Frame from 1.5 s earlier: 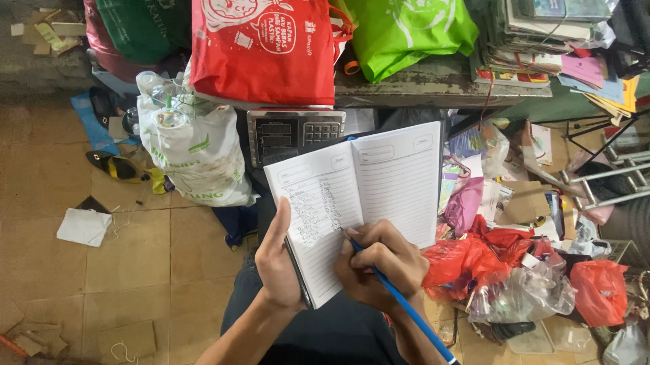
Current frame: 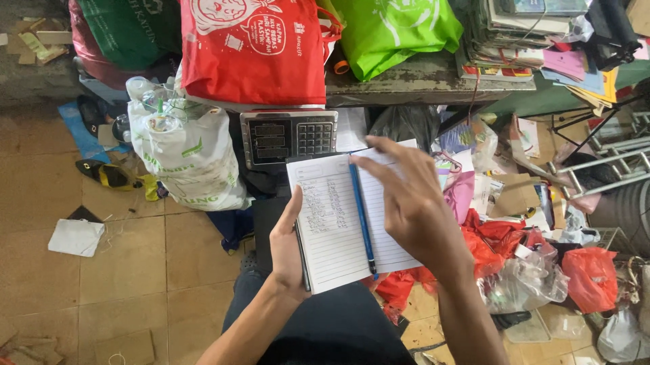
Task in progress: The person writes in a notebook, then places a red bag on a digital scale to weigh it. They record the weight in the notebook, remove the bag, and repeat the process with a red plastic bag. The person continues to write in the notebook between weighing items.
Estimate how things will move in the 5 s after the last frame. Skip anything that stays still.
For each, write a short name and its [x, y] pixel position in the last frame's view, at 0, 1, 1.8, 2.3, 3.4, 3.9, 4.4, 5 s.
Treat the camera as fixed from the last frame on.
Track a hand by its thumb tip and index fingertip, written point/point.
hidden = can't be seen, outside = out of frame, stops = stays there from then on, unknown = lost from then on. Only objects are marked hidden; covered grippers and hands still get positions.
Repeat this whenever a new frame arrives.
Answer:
black pocket notebook: [357, 218] [372, 197] [419, 144] [419, 104] [407, 91] stops
left hand: [297, 195]/[339, 194] [354, 188]/[359, 181] [407, 150]/[394, 145] [382, 161]/[381, 162] [368, 168]/[367, 163] [378, 198]/[381, 193] [350, 257]/[353, 252] [348, 257]/[348, 258]
right hand: [393, 187]/[360, 158] [369, 214]/[378, 179] [400, 179]/[413, 165] [407, 121]/[410, 122] [389, 239]/[387, 241] [370, 304]/[363, 313] [346, 274]/[342, 266] [359, 271]/[355, 268]

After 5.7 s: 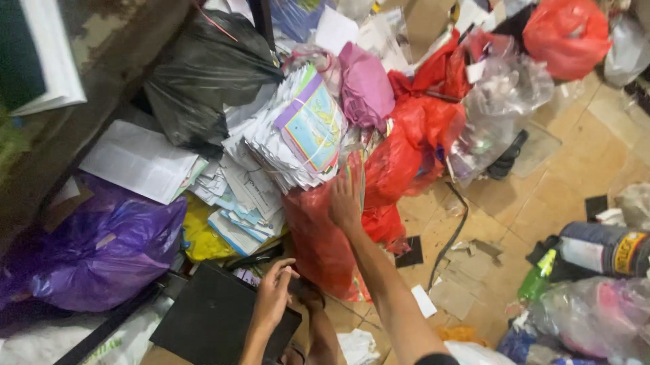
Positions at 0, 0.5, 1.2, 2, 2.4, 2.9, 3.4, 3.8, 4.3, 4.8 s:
red woven bag of shoes: [325, 238] [320, 231] [328, 243] [356, 300] outside hidden outside outside outside outside
left hand: [286, 266]/[291, 261] [259, 288]/[265, 287] [279, 295]/[282, 289] [305, 234]/[300, 230] outside outside outside outside outside outside
right hand: [332, 194]/[334, 176] [337, 191]/[339, 190] [347, 287]/[348, 277] outside outside outside outside outside outside outside

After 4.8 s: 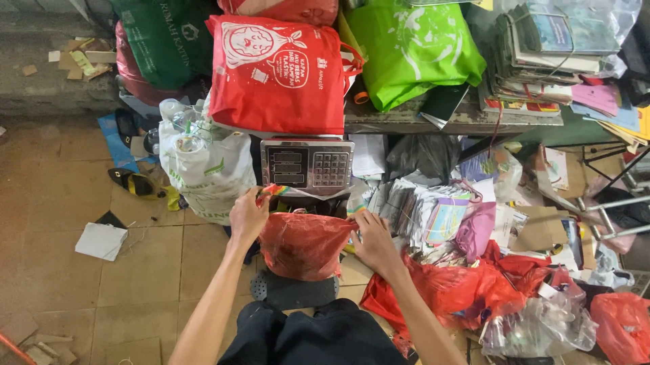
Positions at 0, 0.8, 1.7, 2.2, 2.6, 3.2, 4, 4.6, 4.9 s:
left hand: [267, 197]/[263, 190] [295, 231]/[290, 212] [295, 236]/[303, 214] [296, 232]/[301, 205] [292, 239]/[298, 206] [291, 233]/[298, 204] [303, 228]/[300, 206] stops
right hand: [352, 234]/[350, 222] [318, 244]/[334, 211] [317, 216]/[333, 199] [328, 221]/[328, 209] [326, 233]/[326, 207] [324, 231]/[325, 212] [326, 199]/[331, 162] [328, 199]/[331, 159] [326, 201]/[330, 165]

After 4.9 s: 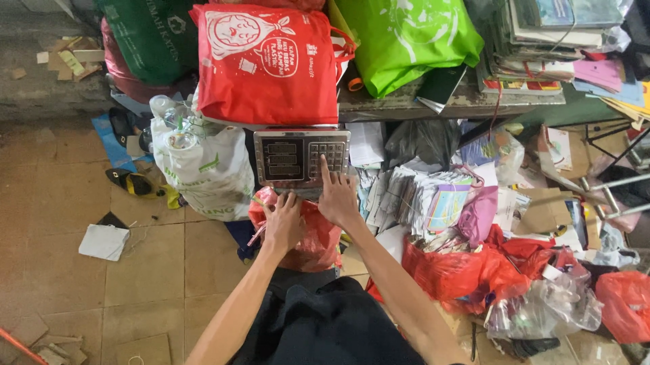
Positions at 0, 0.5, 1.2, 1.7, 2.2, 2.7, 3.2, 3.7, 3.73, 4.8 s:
left hand: [303, 220]/[298, 195] [305, 220]/[297, 194] [303, 216]/[294, 173] [304, 218]/[294, 171] [304, 215]/[300, 173] [304, 216]/[302, 179] [306, 217]/[303, 174] [305, 216]/[300, 180] [305, 216]/[300, 180] [301, 215]/[297, 196]
right hand: [325, 192]/[327, 154] [321, 199]/[315, 160] [327, 193]/[334, 158] [328, 196]/[332, 165] [316, 196]/[318, 167] [320, 198]/[323, 169] [322, 195]/[325, 163] [317, 192]/[319, 168] [318, 191]/[320, 164] [344, 237]/[350, 212]

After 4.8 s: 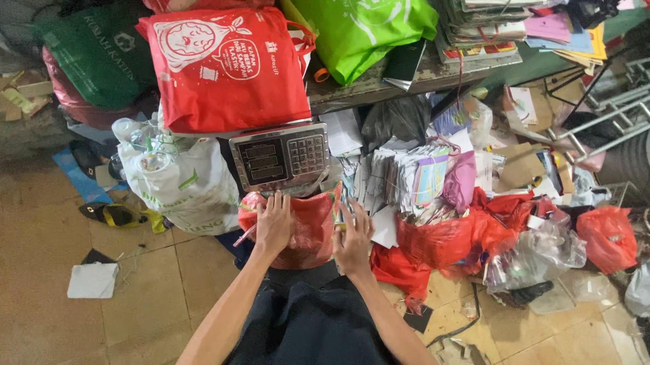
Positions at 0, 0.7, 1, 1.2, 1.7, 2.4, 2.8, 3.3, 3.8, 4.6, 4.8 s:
black pocket notebook: [404, 64] [404, 64] [404, 64] [404, 64] [404, 64] [402, 85] [405, 110] [429, 140] [411, 177] [341, 277] [334, 289]
blue pencil: hidden hidden hidden hidden hidden hidden hidden hidden [387, 184] [340, 271] [332, 276]
red woven bag of shoes: [301, 229] [298, 229] [293, 230] [285, 230] [285, 229] [275, 238] stops
left hand: [292, 215]/[285, 197] [288, 213]/[292, 196] [283, 207]/[288, 197] [277, 212]/[284, 199] [360, 194]/[349, 166] [407, 187]/[402, 184] [401, 128]/[374, 117] [420, 148]/[372, 136] [347, 187]/[360, 177] [301, 272]/[326, 258] [294, 278]/[320, 265]
right hand: [338, 228]/[340, 203] [325, 251]/[322, 232] [341, 222]/[332, 210] [363, 189]/[359, 178] [407, 107]/[406, 108] [399, 106]/[399, 110] [402, 143]/[399, 144] [425, 183]/[420, 176] [436, 195]/[430, 176] [333, 290]/[340, 267] [330, 293]/[340, 276]

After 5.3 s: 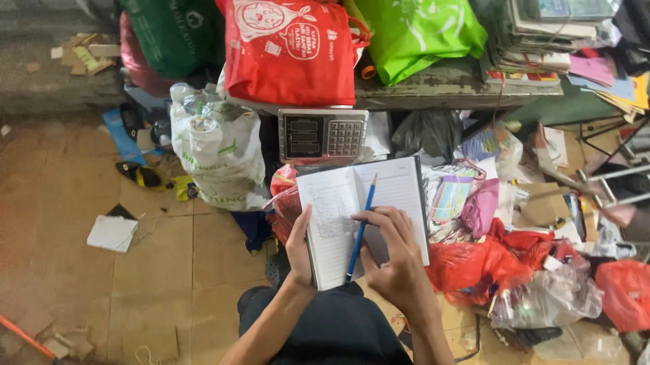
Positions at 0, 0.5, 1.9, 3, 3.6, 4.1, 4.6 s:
black pocket notebook: [363, 220] [410, 208] [385, 189] [375, 198] [375, 201] [373, 196] [369, 196]
blue pencil: [362, 229] [443, 253] [404, 265] [389, 273] stops
left hand: [303, 208]/[338, 201] [346, 208]/[379, 200] [329, 184]/[360, 184] [315, 189]/[344, 187] [313, 192]/[347, 192] [318, 189]/[349, 186] [312, 191]/[341, 186]
right hand: [364, 237]/[359, 214] [436, 228]/[401, 223] [348, 226]/[365, 239] [336, 234]/[350, 245] [336, 236]/[350, 249] stops

